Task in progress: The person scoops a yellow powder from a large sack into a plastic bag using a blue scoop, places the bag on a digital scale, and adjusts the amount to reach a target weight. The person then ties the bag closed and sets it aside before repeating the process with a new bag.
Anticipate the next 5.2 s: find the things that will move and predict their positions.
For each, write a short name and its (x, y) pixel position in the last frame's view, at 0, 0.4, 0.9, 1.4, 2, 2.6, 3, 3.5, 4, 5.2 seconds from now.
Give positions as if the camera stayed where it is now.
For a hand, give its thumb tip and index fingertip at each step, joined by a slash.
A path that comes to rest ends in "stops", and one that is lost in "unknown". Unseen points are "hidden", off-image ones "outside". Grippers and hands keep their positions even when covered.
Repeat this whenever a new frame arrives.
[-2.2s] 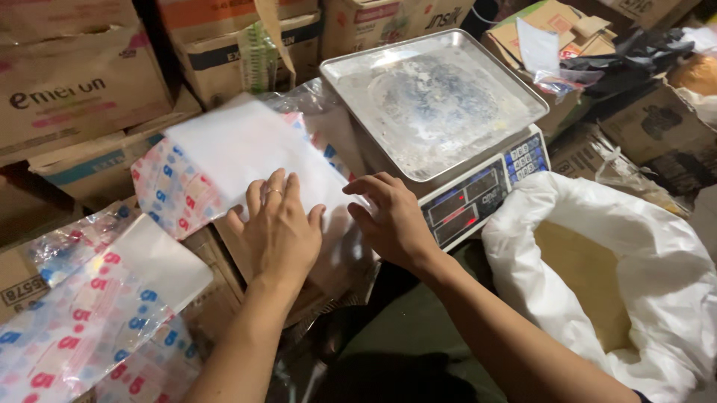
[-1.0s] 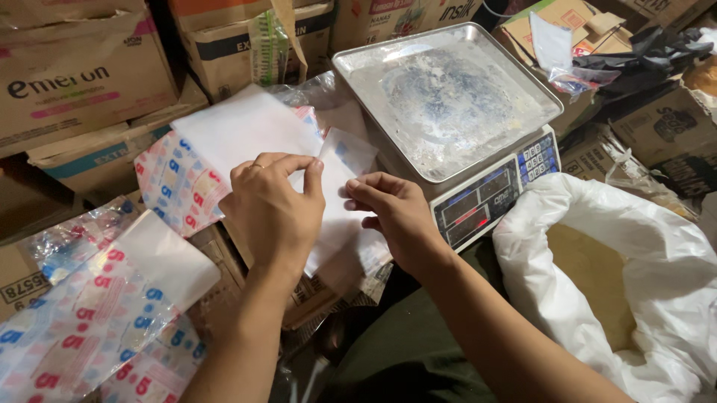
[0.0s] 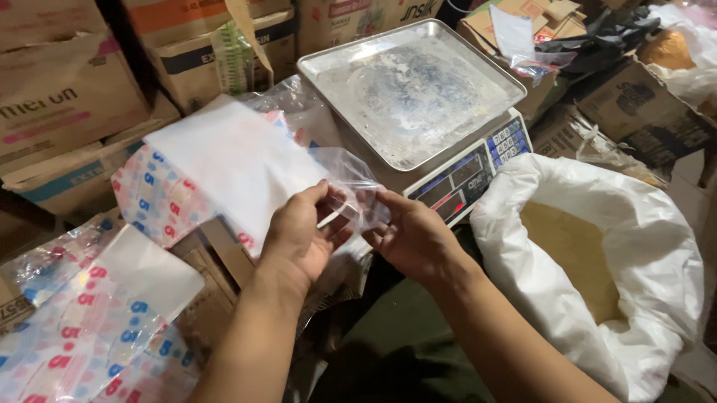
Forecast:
clear plastic bag: (347, 199) (386, 194) (432, 194) (487, 180) (519, 198) (566, 196) (562, 192) (561, 190) stops
left hand: (322, 181)/(333, 188) (349, 169)/(358, 172) (438, 207)/(402, 171) (469, 187)/(486, 186) (506, 203)/(539, 183) (555, 186)/(567, 166) (551, 183)/(561, 166) (547, 184)/(559, 168) (547, 181)/(558, 164) (543, 182)/(554, 162)
right hand: (382, 188)/(364, 191) (423, 188)/(413, 186) (490, 184)/(488, 173) (477, 197)/(480, 170) (536, 216)/(530, 190) (599, 228)/(588, 219) (507, 235)/(522, 223) (495, 243)/(519, 229) (529, 241)/(580, 223) (532, 255)/(568, 216)

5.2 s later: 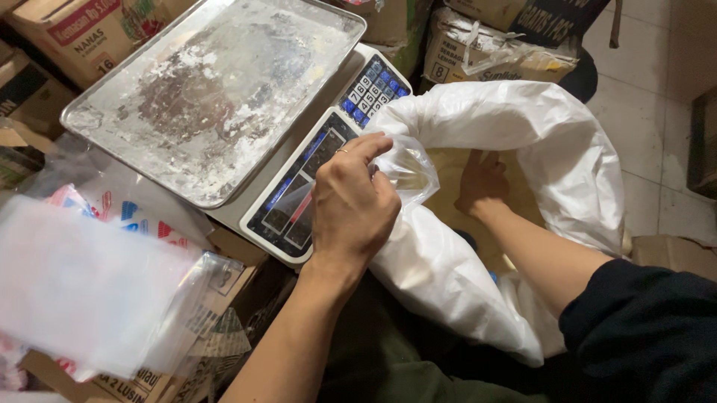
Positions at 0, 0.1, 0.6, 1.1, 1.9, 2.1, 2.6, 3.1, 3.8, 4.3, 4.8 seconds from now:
clear plastic bag: (394, 170) (396, 169) (400, 171) (400, 173) (395, 175) (393, 178) (408, 182) (414, 182) (393, 166) (468, 185) (484, 203)
clear plastic tub: hidden hidden hidden hidden hidden (452, 203) (459, 205) (478, 190) (570, 128) (628, 101) (638, 101)
left hand: (371, 174)/(383, 138) (372, 174)/(384, 138) (379, 172)/(391, 138) (378, 173)/(392, 140) (369, 180)/(380, 143) (364, 180)/(376, 141) (374, 185)/(391, 141) (393, 186)/(403, 147) (491, 146)/(506, 146) (523, 127)/(546, 126) (520, 126)/(557, 118)
right hand: (460, 204)/(482, 148) (454, 207)/(481, 149) (448, 217)/(462, 169) (414, 222)/(414, 205) (433, 224)/(433, 224) (459, 213)/(452, 192) (479, 214)/(481, 211) (516, 205)/(496, 181) (630, 93)/(613, 82) (637, 63)/(691, 23) (624, 58)/outside

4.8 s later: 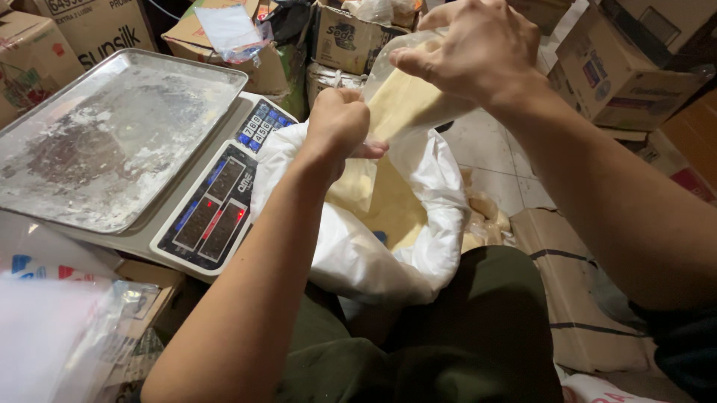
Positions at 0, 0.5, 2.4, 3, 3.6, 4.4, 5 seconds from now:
clear plastic bag: (352, 179) (356, 182) (362, 164) (325, 136) (328, 147) (257, 112) (130, 60)
clear plastic tub: (417, 90) (412, 84) hidden (376, 186) hidden hidden hidden
left hand: (355, 118)/(379, 110) (356, 121)/(374, 106) (349, 113)/(361, 69) (297, 61)/(309, 3) (295, 82)/(309, 32) outside outside

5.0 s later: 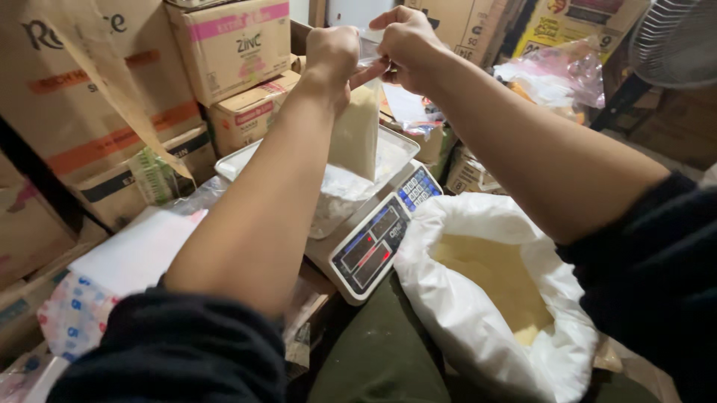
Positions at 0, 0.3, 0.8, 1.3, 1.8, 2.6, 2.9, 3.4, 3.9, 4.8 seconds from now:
clear plastic bag: (356, 121) (344, 107) (333, 134) (325, 169) (328, 180) (321, 183) stops
blue plastic scoop: hidden hidden hidden hidden hidden hidden hidden (498, 299) (496, 309) (479, 294)
left hand: (356, 30)/(363, 34) (334, 36)/(346, 31) (316, 105)/(328, 83) (329, 185)/(329, 165) (327, 211)/(326, 189) (341, 237)/(339, 215) (434, 266)/(441, 240) (495, 396)/(498, 326) (486, 383)/(494, 341) (490, 388)/(495, 342)
right hand: (382, 50)/(375, 23) (362, 52)/(355, 27) (341, 98)/(334, 78) (349, 174)/(343, 155) (419, 195)/(422, 183) (484, 318)/(493, 312) (485, 326)/(494, 332) (511, 316)/(513, 314) (500, 329)/(506, 333) (495, 302)/(487, 316)

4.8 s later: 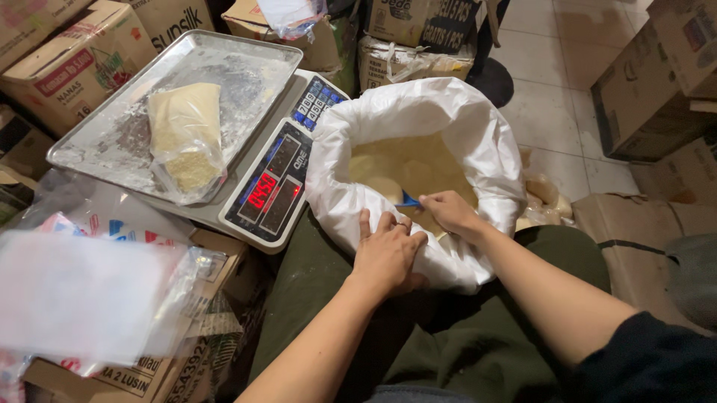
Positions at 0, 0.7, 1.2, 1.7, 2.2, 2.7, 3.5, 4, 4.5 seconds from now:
clear plastic bag: (187, 139) (187, 139) (187, 139) (187, 139) (187, 139) (185, 132) (188, 122) (181, 118) (177, 116)
blue plastic scoop: (401, 198) (408, 175) (421, 168) (379, 139) (263, 177) (213, 201) (187, 158) (164, 125) (163, 125)
left hand: (421, 287)/(420, 242) (441, 258)/(430, 228) (392, 204)/(387, 185) (268, 167)/(259, 148) (142, 192)/(101, 163) (155, 185)/(149, 177) (156, 165)/(154, 163) (170, 151)/(145, 141) (188, 149)/(151, 140)
right hand: (423, 199)/(420, 214) (440, 191)/(432, 204) (456, 186)/(446, 199) (436, 150)/(425, 173) (327, 174)/(321, 197) (268, 192)/(275, 216) (222, 140)/(241, 158) (189, 124)/(210, 131) (194, 132)/(213, 138)

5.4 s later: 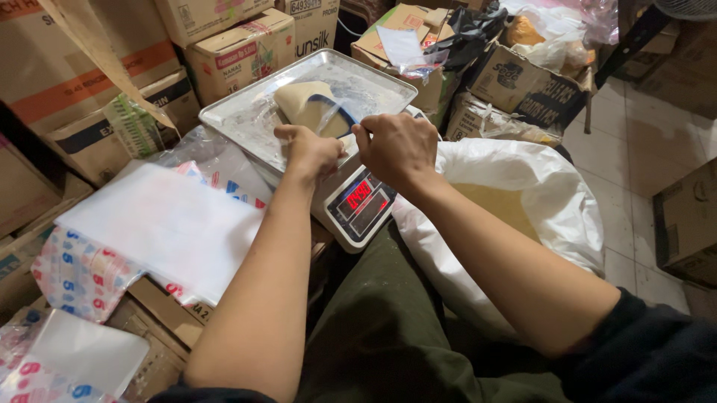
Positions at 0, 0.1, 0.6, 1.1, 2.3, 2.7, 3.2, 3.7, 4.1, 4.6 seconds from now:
clear plastic bag: (308, 109) (308, 108) (311, 106) (311, 107) (314, 118) (313, 122) (313, 116) stops
blue plastic scoop: (333, 114) (335, 113) (351, 110) (362, 111) (421, 125) (447, 144) (506, 229) (505, 267) hidden hidden
left hand: (338, 146)/(294, 135) (340, 143)/(298, 132) (340, 135)/(308, 113) (336, 136)/(308, 116) (341, 156)/(302, 136) (335, 163)/(294, 144) (400, 164)/(379, 145) (510, 228)/(506, 203) (491, 215)/(484, 192) (344, 139)/(326, 114)
right hand: (355, 127)/(364, 133) (359, 125)/(368, 130) (371, 95)/(393, 93) (388, 92)/(410, 79) (475, 136)/(464, 152) (508, 153)/(497, 170) (552, 240)/(543, 252) (515, 262)/(511, 263) (502, 247)/(502, 242) (375, 133)/(387, 118)

